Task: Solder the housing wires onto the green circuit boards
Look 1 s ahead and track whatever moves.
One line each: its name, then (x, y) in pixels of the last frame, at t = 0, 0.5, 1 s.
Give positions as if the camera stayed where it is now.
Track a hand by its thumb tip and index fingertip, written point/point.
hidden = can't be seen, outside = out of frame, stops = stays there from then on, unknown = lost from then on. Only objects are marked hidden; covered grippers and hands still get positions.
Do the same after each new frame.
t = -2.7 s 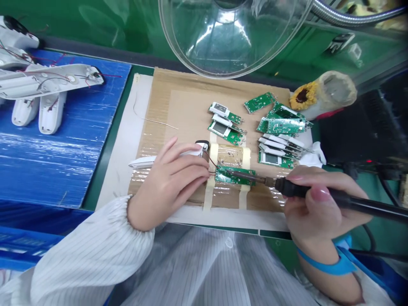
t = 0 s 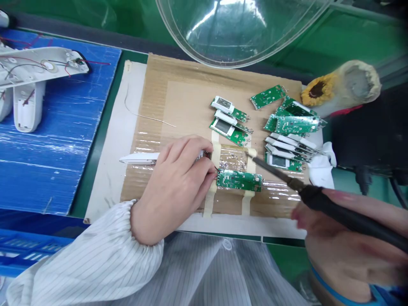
black soldering iron: (301, 229) (289, 236) (265, 234)
white plastic housing with wires: (156, 158) (205, 223) (225, 221)
left hand: (212, 170)/(212, 174) (197, 252)/(207, 201) (230, 220)/(225, 221)

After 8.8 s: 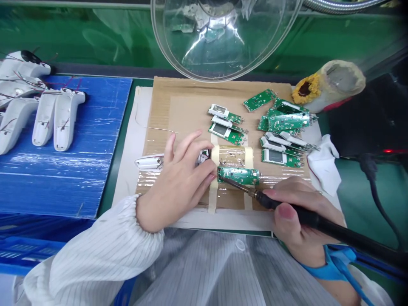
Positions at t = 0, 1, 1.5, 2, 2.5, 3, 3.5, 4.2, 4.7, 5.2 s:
black soldering iron: (309, 218) (325, 213) (347, 180) (325, 192) (326, 194) outside outside (319, 187) (321, 195) (285, 217)
white plastic housing with wires: (163, 161) (161, 161) (162, 161) (162, 162) (161, 164) (158, 163) (161, 161) (162, 161) (162, 161) (179, 162)
left hand: (210, 174)/(212, 176) (196, 176)/(205, 181) (212, 170)/(215, 172) (211, 169)/(212, 172) (210, 168)/(211, 173) (205, 171)/(213, 173) (209, 170)/(213, 175) (211, 170)/(212, 174) (211, 171)/(211, 174) (175, 187)/(184, 169)
right hand: (269, 203)/(268, 195) (304, 201)/(300, 189) (320, 168)/(316, 160) (286, 180)/(275, 179) (302, 184)/(285, 182) (384, 168)/(338, 163) outside/(404, 129) (281, 176)/(271, 175) (305, 185)/(286, 179) (247, 199)/(255, 174)

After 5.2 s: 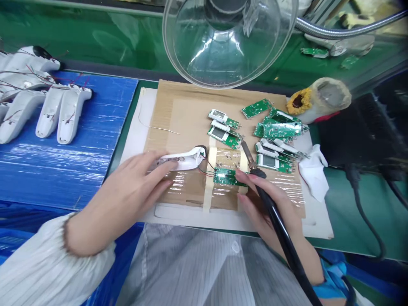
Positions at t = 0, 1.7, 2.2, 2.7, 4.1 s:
black soldering iron: (274, 217) (323, 247) (322, 253) (321, 245) hidden
white plastic housing with wires: (178, 161) (213, 217) (212, 217) (214, 231) (206, 210)
left hand: (173, 184)/(182, 168) (225, 186)/(226, 191) (223, 188)/(225, 192) (228, 184)/(223, 190) (203, 192)/(214, 175)
right hand: (240, 200)/(249, 175) (283, 228)/(277, 216) (285, 233)/(280, 217) (289, 226)/(284, 211) unknown

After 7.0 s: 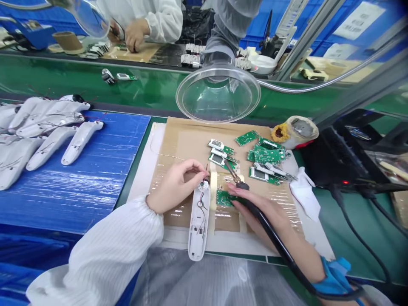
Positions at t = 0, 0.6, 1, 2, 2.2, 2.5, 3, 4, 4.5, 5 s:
black soldering iron: (266, 225) (265, 218) (290, 216) (282, 238) (284, 229) (280, 226) (293, 218) (307, 208) (289, 211) (283, 214)
white plastic housing with wires: (200, 219) (200, 226) (189, 224) (187, 221) (187, 220) (187, 219) (186, 220) (178, 180) (176, 181) (175, 182)
left hand: (207, 173)/(206, 175) (218, 190)/(219, 194) (214, 191)/(213, 197) (213, 191)/(211, 197) (213, 191)/(212, 197) (213, 191)/(212, 197) (215, 191)/(212, 197) (205, 196)/(211, 197) (210, 194)/(212, 198) (210, 192)/(212, 196)
right hand: (238, 207)/(233, 187) (228, 196)/(234, 178) (272, 209)/(263, 193) (259, 225)/(254, 211) (268, 220)/(260, 209) (264, 216)/(257, 205) (274, 206)/(280, 190) (311, 203)/(288, 192) (276, 201)/(263, 200) (268, 203)/(256, 201)

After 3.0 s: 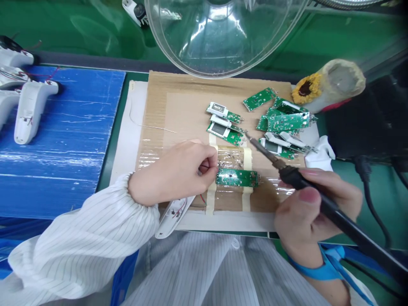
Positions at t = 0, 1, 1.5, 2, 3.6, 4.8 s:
black soldering iron: (325, 207) (349, 194) (321, 197) (313, 202) (324, 202) hidden
white plastic housing with wires: (177, 210) (164, 157) (160, 160) (159, 160) (160, 161) (180, 171)
left hand: (215, 169)/(211, 176) (202, 176)/(210, 177) (208, 173)/(210, 178) (208, 171)/(210, 175) (209, 175)/(215, 173) (180, 210)/(188, 182)
right hand: (294, 188)/(310, 169) (360, 188)/(318, 171) (301, 183)/(280, 182) (288, 186)/(271, 183) (310, 187)/(287, 186) unknown

